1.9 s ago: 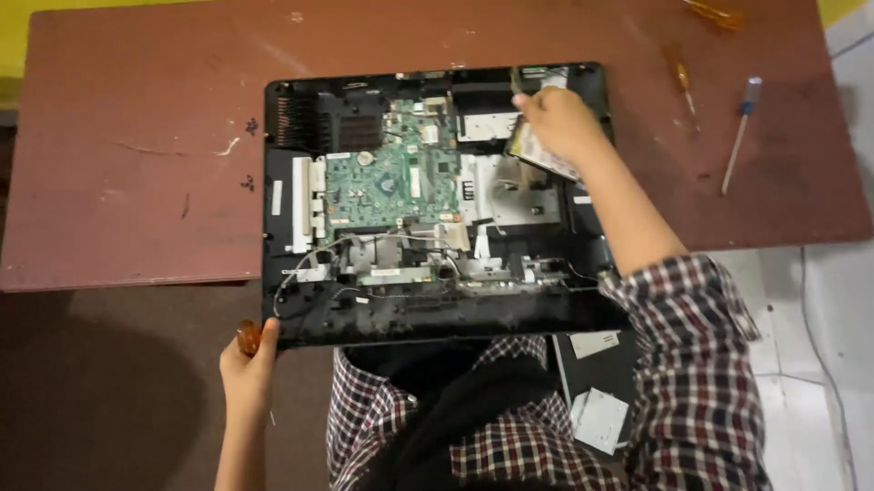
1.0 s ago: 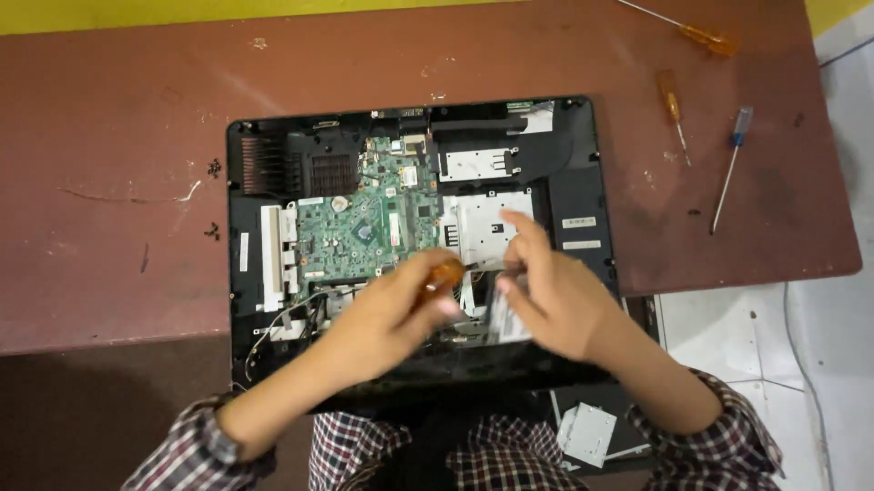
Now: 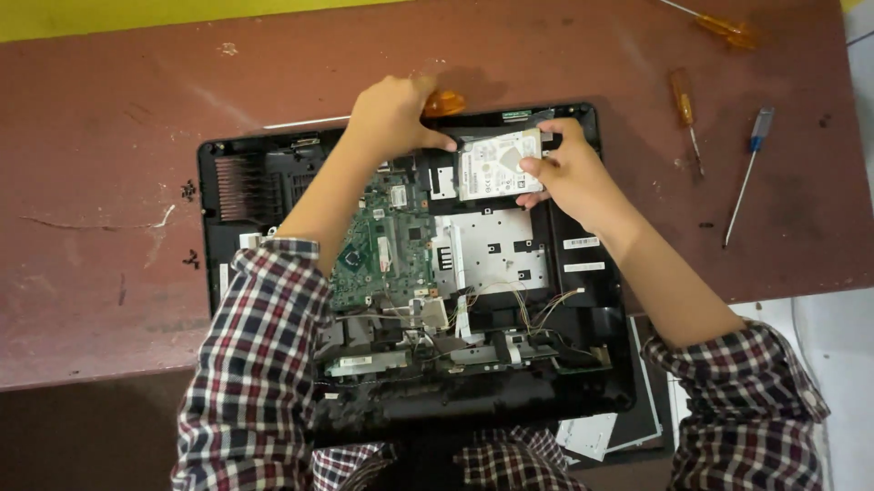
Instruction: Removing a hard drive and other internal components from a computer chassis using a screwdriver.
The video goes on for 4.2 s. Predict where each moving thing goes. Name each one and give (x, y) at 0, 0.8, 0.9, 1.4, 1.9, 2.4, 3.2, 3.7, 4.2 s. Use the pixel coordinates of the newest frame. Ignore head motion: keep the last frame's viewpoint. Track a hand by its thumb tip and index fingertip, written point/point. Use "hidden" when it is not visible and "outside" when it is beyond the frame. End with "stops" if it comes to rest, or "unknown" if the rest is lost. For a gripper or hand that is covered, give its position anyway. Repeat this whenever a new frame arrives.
hard drive with white label: (500, 165) (479, 163) (478, 164) (473, 170) (476, 167) (474, 169) (467, 169) stops
left hand: (453, 151)/(423, 104) (458, 133)/(414, 115) (458, 132)/(416, 116) (458, 133)/(421, 115) (458, 131)/(425, 110) (459, 132)/(423, 112) (461, 133)/(430, 113) (460, 132)/(424, 113) (456, 142)/(437, 107)
right hand: (527, 157)/(538, 129) (510, 184)/(526, 133) (509, 182)/(524, 138) (511, 160)/(510, 146) (511, 177)/(522, 133) (514, 166)/(517, 141) (491, 175)/(512, 149) (485, 174)/(513, 154) (508, 181)/(508, 157)

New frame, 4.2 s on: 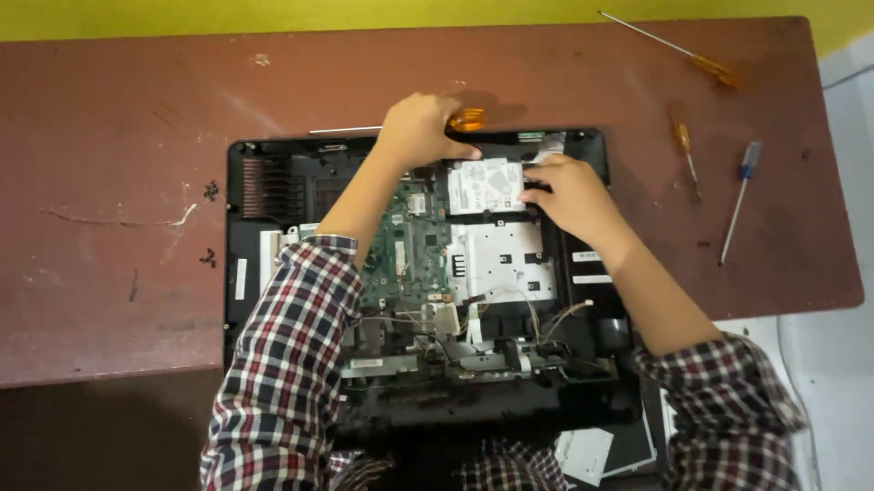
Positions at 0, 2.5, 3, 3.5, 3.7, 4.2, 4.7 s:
long screwdriver with large orange handle: (410, 124) (749, 351) (830, 419) (766, 467) (728, 473) (700, 462) (678, 434)
small black screw: hidden (703, 246) (648, 257) (526, 378) (507, 401) (478, 382) (457, 365)
left hand: (474, 157)/(458, 124) outside outside (490, 402)/(474, 376) (494, 419)/(488, 389) (468, 391)/(452, 379) (456, 372)/(444, 383)
right hand: (521, 197)/(522, 174) (730, 293)/(701, 272) (739, 326)/(699, 296) (674, 424)/(631, 407) (654, 439)/(605, 418) (615, 420)/(573, 403) (583, 391)/(551, 383)

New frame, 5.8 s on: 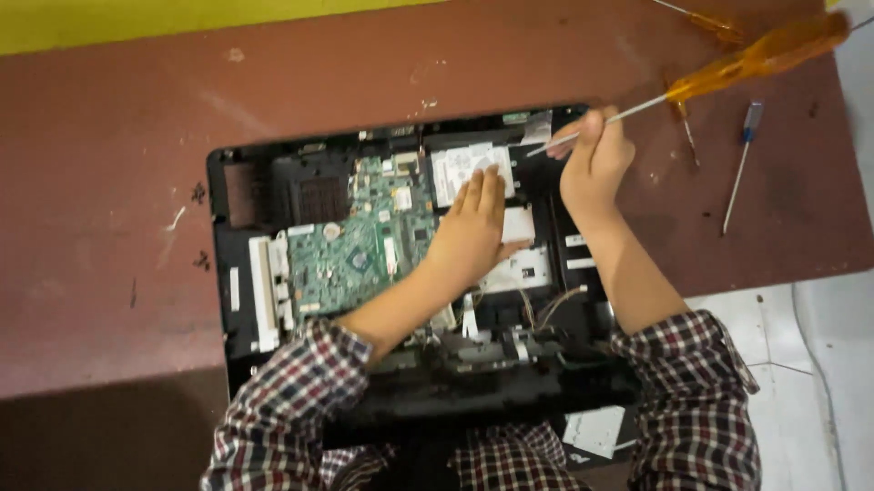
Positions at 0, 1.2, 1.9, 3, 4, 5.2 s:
long screwdriver with large orange handle: (679, 93) (580, 133) (577, 81) (578, 125) (573, 153) (638, 160)
left hand: (526, 243)/(498, 181) (525, 251)/(502, 179) (583, 94)/(598, 52) (599, 142)/(582, 117) (611, 169)/(588, 145) (588, 176)/(616, 124)
right hand: (596, 118)/(585, 106) (516, 148)/(532, 149) (552, 150)/(538, 131) (557, 88)/(647, 114) (551, 120)/(643, 135) (635, 168)/(660, 133)

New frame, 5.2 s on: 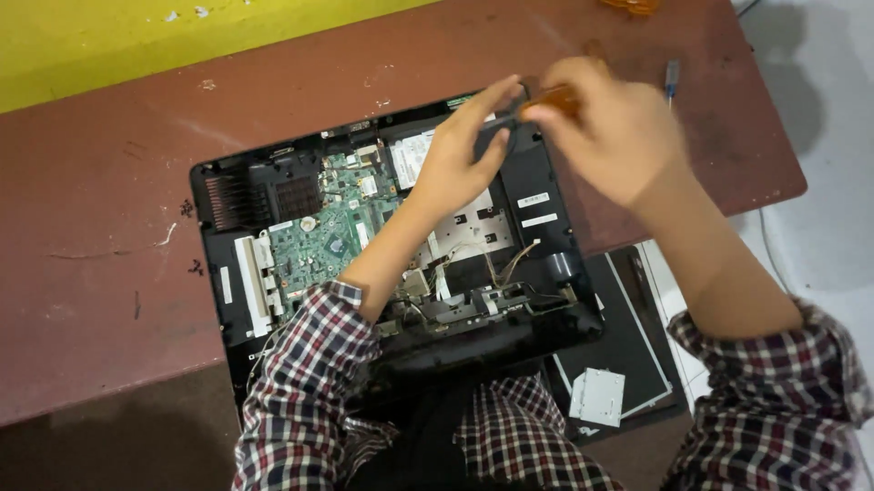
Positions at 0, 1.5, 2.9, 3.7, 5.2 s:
long screwdriver with large orange handle: (535, 106) (754, 225) (641, 258) (632, 262) (618, 100)
small black screw: hidden (641, 162) (478, 190) (471, 195) (481, 134)
left hand: (505, 131)/(514, 81) (516, 231)/(528, 211) (469, 188)/(479, 174) (467, 199)/(470, 191) (443, 160)/(451, 147)
right hand: (530, 112)/(550, 83) (840, 248)/(823, 252) (748, 291)/(726, 272) (728, 293)/(704, 278) (581, 106)/(554, 115)

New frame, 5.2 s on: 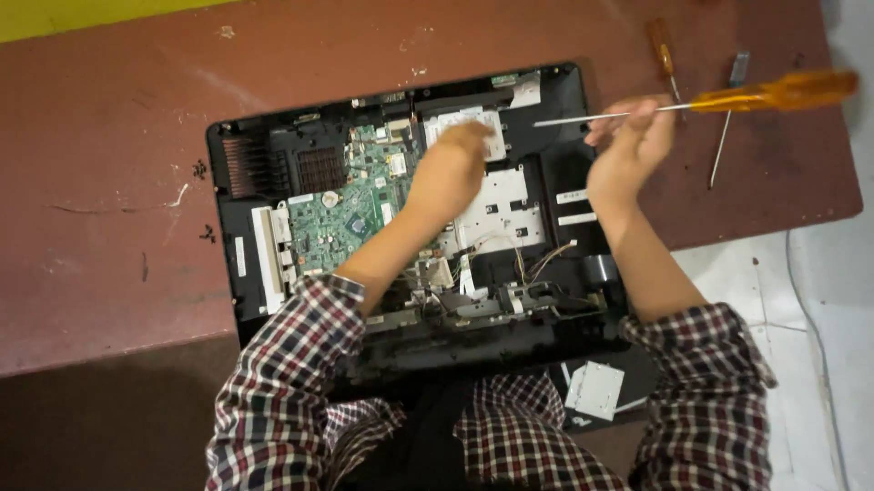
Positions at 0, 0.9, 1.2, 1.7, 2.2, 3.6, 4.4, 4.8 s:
long screwdriver with large orange handle: (699, 104) (599, 173) (590, 180) (583, 143) (575, 101) (572, 107) (560, 111) (565, 122)
small black screw: (534, 124) (512, 136) (508, 139) (507, 141) hidden hidden hidden hidden
left hand: (485, 147)/(495, 133) (488, 164)/(494, 148) (485, 163)/(493, 147) (487, 163)/(494, 148) (501, 162)/(501, 127) (571, 126)/(580, 107) (550, 140)/(568, 87) (560, 130)/(574, 117)
right hand: (656, 106)/(618, 111) (549, 152)/(540, 149) (539, 161)/(533, 151) (533, 133)/(539, 142) (528, 110)/(547, 127) (526, 102)/(626, 115) (572, 105)/(596, 87) (626, 163)/(561, 103)

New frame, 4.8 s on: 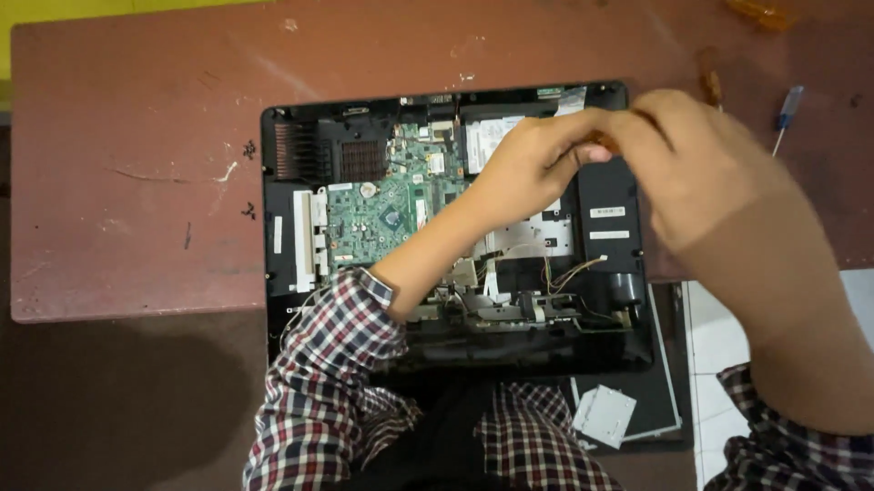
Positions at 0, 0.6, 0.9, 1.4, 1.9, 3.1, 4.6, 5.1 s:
long screwdriver with large orange handle: (604, 142) (616, 134) (623, 137) (649, 169) (702, 225) (660, 226) stops
gray metal heatsink plate: hidden hidden hidden hidden hidden (655, 312) (592, 206) (453, 160)
left hand: (603, 148)/(619, 137) (607, 123)/(626, 121) (627, 140)/(631, 125) (527, 204)/(535, 196) (466, 280)/(464, 290) (353, 344)/(346, 324) (394, 339)/(407, 324) (384, 393)/(383, 376)
right hand: (666, 186)/(608, 122) (665, 121)/(642, 103) (609, 136)/(691, 132) (689, 163)/(755, 192) (725, 270)/(751, 277) (629, 335)/(641, 341) (573, 271)/(605, 239) (460, 222)/(465, 176)

